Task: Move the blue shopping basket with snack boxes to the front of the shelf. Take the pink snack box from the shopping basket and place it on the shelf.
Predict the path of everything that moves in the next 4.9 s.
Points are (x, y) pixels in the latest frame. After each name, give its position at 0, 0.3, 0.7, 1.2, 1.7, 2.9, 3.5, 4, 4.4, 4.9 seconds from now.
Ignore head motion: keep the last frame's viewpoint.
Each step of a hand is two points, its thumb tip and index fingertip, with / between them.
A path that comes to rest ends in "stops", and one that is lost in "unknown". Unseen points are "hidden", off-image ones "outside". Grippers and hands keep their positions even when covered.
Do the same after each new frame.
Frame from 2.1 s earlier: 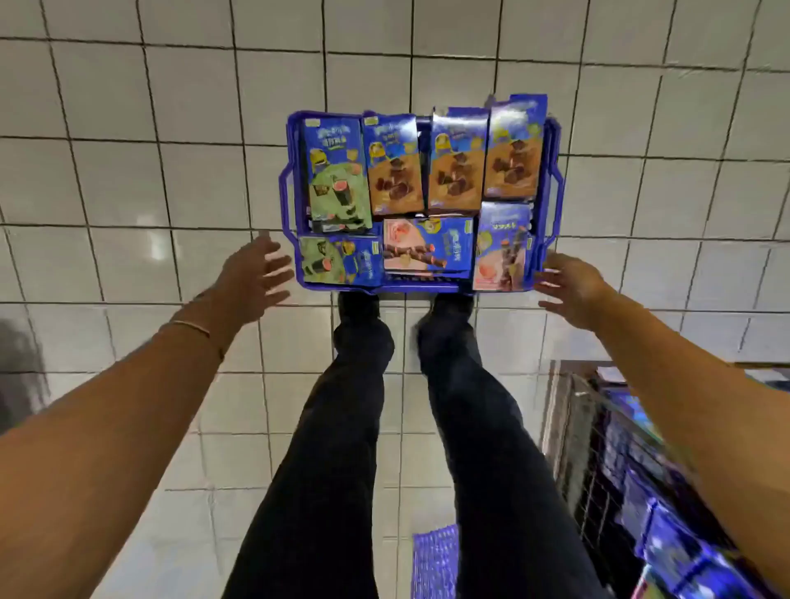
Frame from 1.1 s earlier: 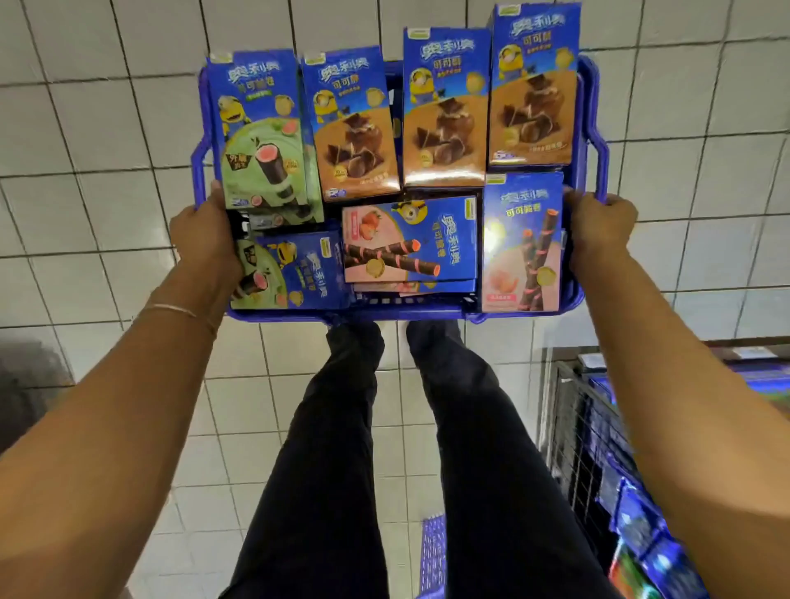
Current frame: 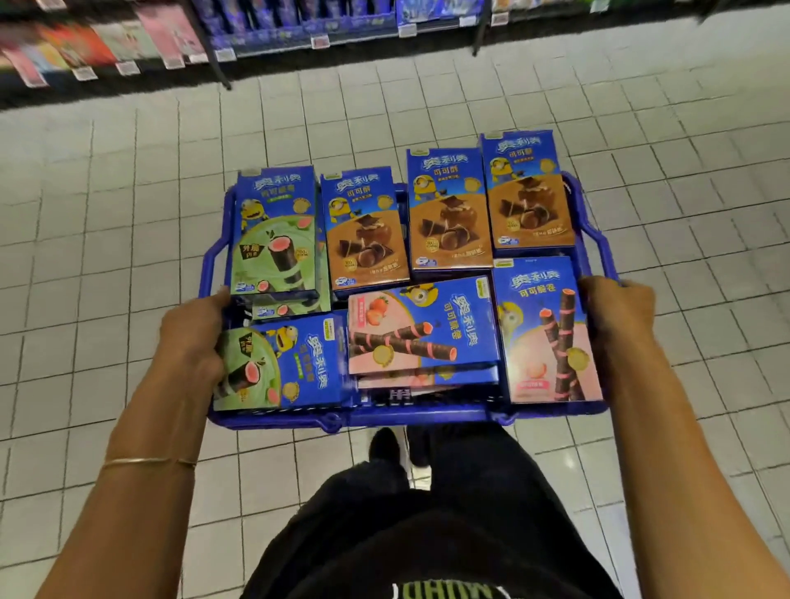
blue shopping basket: (405, 300) (423, 156) (424, 20) outside (392, 44) (368, 56) stops
pink strawberry wafer box: (422, 326) (434, 167) (438, 22) outside (397, 45) (371, 55) (370, 47) (367, 47) (370, 47) (366, 38)
pink strawberry wafer box: (544, 329) (532, 171) (520, 23) outside (437, 44) (405, 56) stops
left hand: (234, 290)/(238, 300) (287, 149)/(287, 155) (314, 10)/(313, 21) outside (325, 46)/(333, 54) (309, 54)/(301, 70) (332, 68)/(324, 73) (347, 68)/(339, 67) (357, 58)/(353, 64) (366, 48)/(363, 48)
right hand: (574, 288)/(580, 290) (558, 139)/(560, 148) outside outside (447, 17)/(448, 29) (410, 28)/(426, 35) (346, 61)/(350, 57) (372, 51)/(382, 41) (379, 63)/(379, 41) (374, 52)/(372, 34)

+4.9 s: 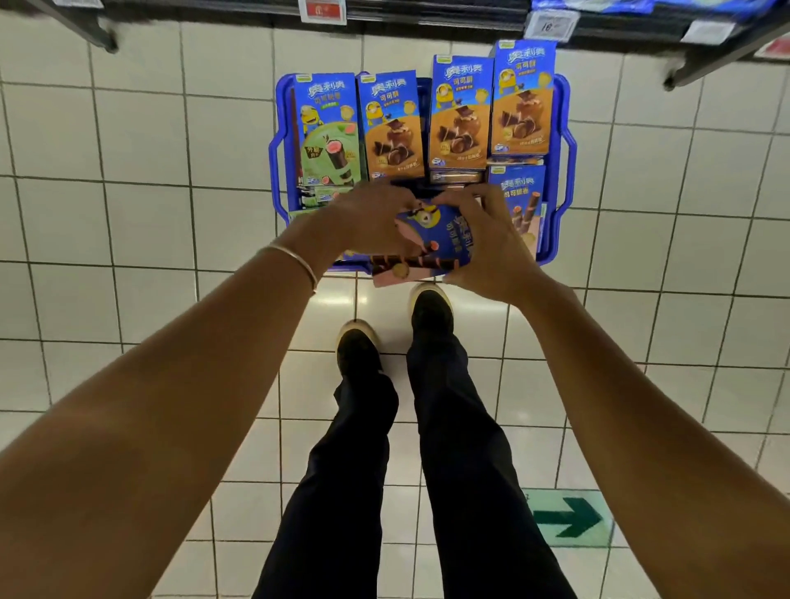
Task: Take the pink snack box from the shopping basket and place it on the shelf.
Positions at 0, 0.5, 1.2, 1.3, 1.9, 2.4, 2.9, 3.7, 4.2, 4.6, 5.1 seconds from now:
pink strawberry wafer box: (422, 242) (403, 216) (408, 196) hidden hidden hidden hidden hidden hidden hidden hidden
pink strawberry wafer box: (520, 204) (514, 207) (448, 214) (423, 213) (370, 212) (404, 250) (438, 276) (414, 230) (397, 205) (377, 207) (339, 171)
pink minion snack box: hidden (495, 219) (495, 219) (495, 219) (444, 233) (457, 250) (488, 209) hidden hidden hidden hidden
pink strawberry wafer box: hidden hidden hidden hidden hidden (480, 211) (475, 216) (467, 222) (504, 209) (431, 207) (392, 207)
pink strawberry wafer box: hidden hidden (527, 224) (527, 224) (527, 224) (527, 224) (527, 224) (527, 224) (527, 224) (527, 224) (492, 223)
left hand: (417, 250)/(413, 207) (408, 229)/(400, 212) (433, 200)/(433, 202) (425, 220)/(422, 210) (381, 219)/(365, 209) (405, 264)/(392, 232) (432, 289)/(446, 230) (417, 226)/(410, 216) (397, 205)/(378, 184) (391, 186)/(395, 186) (350, 181)/(372, 188)
right hand: (435, 267)/(446, 201) (482, 232)/(547, 211) (445, 247)/(450, 236) (432, 239)/(436, 225) (458, 243)/(481, 201) (453, 258)/(480, 228) (493, 210)/(488, 189) (467, 231)/(494, 224) (535, 157)/(518, 159) (443, 145)/(432, 155) (491, 240)/(528, 215)

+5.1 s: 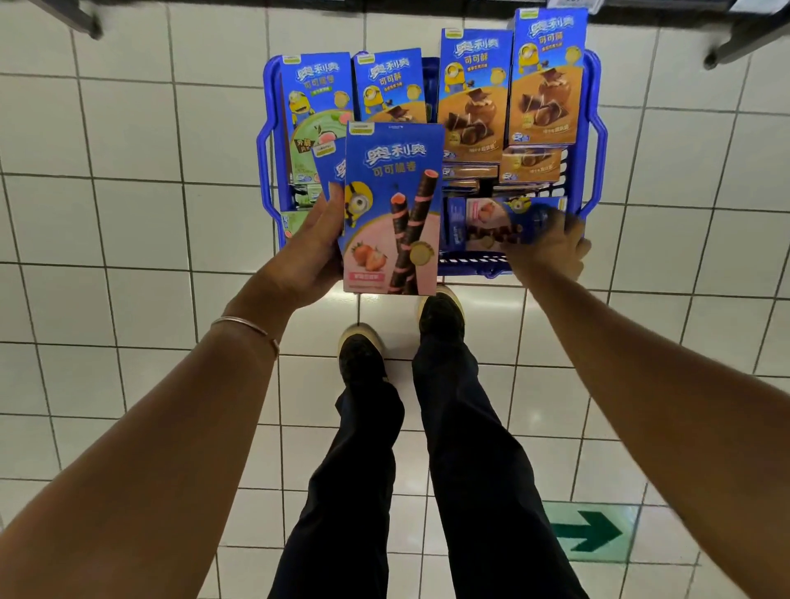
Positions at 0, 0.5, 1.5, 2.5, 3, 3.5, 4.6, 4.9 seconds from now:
pink strawberry wafer box: (331, 167) (347, 168) (322, 151) hidden hidden hidden hidden hidden
pink strawberry wafer box: (393, 207) (405, 211) (345, 192) hidden hidden hidden hidden hidden
pink strawberry wafer box: (509, 224) (492, 236) (402, 164) hidden hidden hidden hidden hidden
left hand: (342, 179)/(370, 186) (371, 179)/(383, 188) (336, 181)/(373, 168) unknown
right hand: (507, 242)/(550, 213) (493, 226)/(523, 213) (436, 60)/(451, 55) unknown

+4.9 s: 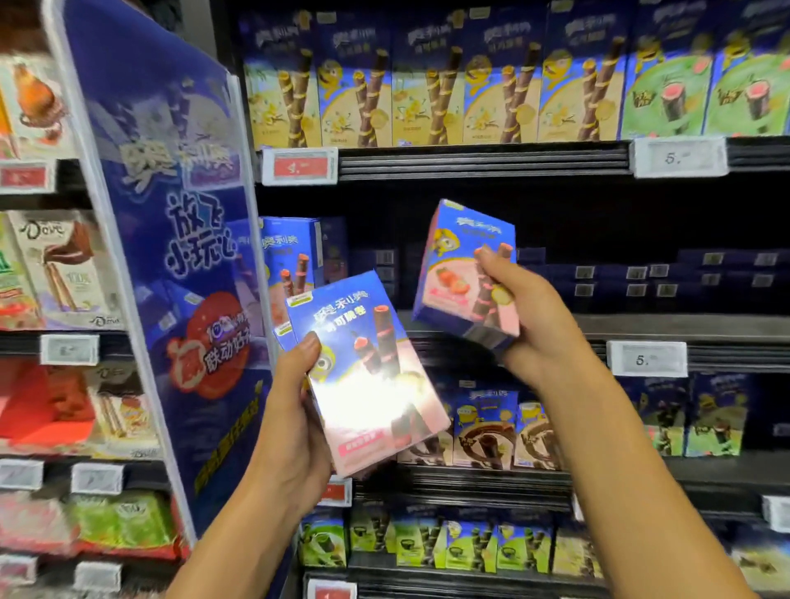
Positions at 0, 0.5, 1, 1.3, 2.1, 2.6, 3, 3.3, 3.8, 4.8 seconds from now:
pink strawberry wafer box: hidden hidden hidden hidden hidden (406, 260) (407, 271) (407, 277) (396, 279) (378, 282)
pink strawberry wafer box: hidden hidden hidden hidden (375, 318) (383, 325) (383, 331) (382, 339) (421, 299) (482, 259)
pink strawberry wafer box: (367, 373) (370, 400) (355, 384) (355, 375) (430, 279) (462, 258) (436, 259) (424, 258) (450, 242) (450, 242)
pink strawberry wafer box: (469, 272) (395, 262) (367, 256) (376, 236) stops
left hand: (325, 344)/(354, 324) (342, 368)/(374, 358) (333, 369)/(370, 354) (329, 358)/(364, 341) (374, 262)/(393, 265) (359, 281)/(377, 281) (366, 287)/(372, 293) (361, 293)/(368, 295) (397, 237)/(399, 255) (366, 251)/(351, 252)
right hand: (469, 259)/(459, 270) (420, 276)/(420, 281) (399, 287)/(402, 289) (398, 271)/(400, 280) (427, 279)/(439, 255) (470, 271)/(476, 266) (453, 272)/(460, 261) (447, 280)/(451, 275) (424, 274)/(429, 270) (490, 255)/(505, 244)

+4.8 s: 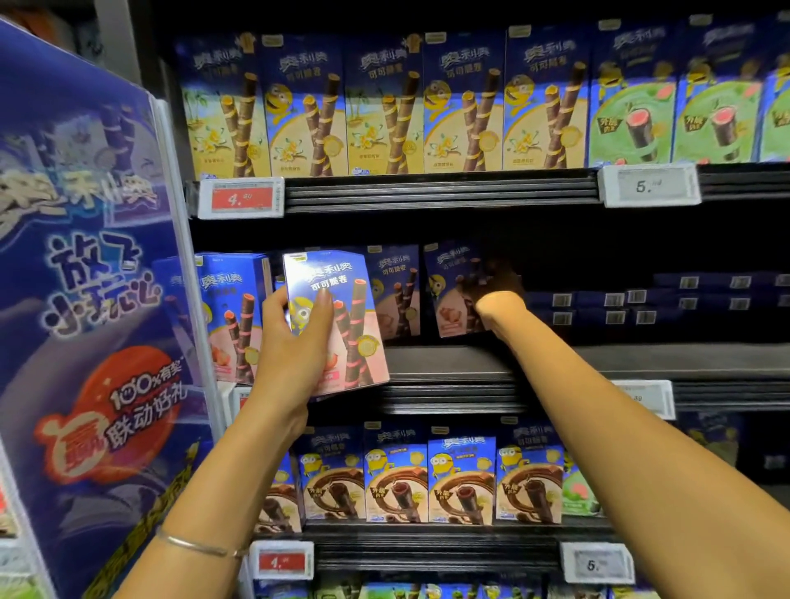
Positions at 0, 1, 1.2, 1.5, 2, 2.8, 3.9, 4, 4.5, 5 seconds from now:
pink strawberry wafer box: (336, 321) (342, 324) (355, 323) (409, 315) (525, 302) (501, 289) (492, 284) stops
pink minion snack box: hidden hidden hidden hidden (403, 325) (390, 313) (336, 299) (336, 298) (325, 298) (324, 298)
left hand: (321, 288)/(307, 288) (327, 292)/(318, 289) (337, 288)/(329, 287) (385, 278)/(380, 277) (388, 329)/(353, 266) (377, 326)/(357, 285) (312, 355)/(295, 306) (302, 362)/(280, 313) (312, 380)/(271, 326) (339, 384)/(318, 332)
right hand: (463, 285)/(479, 272) (444, 286)/(466, 281) (473, 300)/(476, 310) (414, 291)/(427, 280) (521, 299)/(544, 286) (512, 295)/(528, 284) (364, 313)/(370, 318) (363, 313)/(369, 320) (360, 320)/(368, 326) (397, 282)/(394, 224)

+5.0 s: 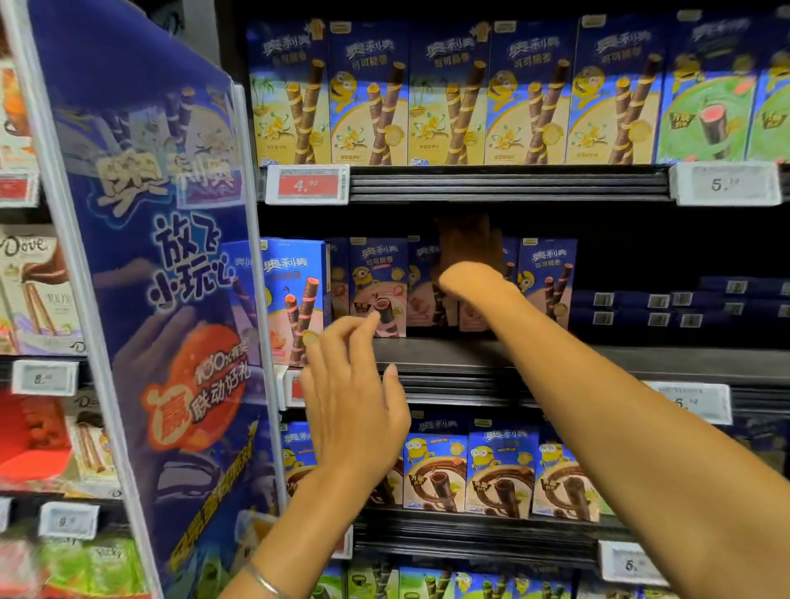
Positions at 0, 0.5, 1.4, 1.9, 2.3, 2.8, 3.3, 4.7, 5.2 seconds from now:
left hand: (391, 372)/(373, 320) (411, 288)/(399, 261) (390, 281)/(400, 223) (431, 283)/(421, 256) (484, 598)/outside outside outside outside outside
right hand: (440, 274)/(439, 216) (434, 275)/(434, 227) (443, 251)/(438, 231) (496, 267)/(501, 256) outside unknown

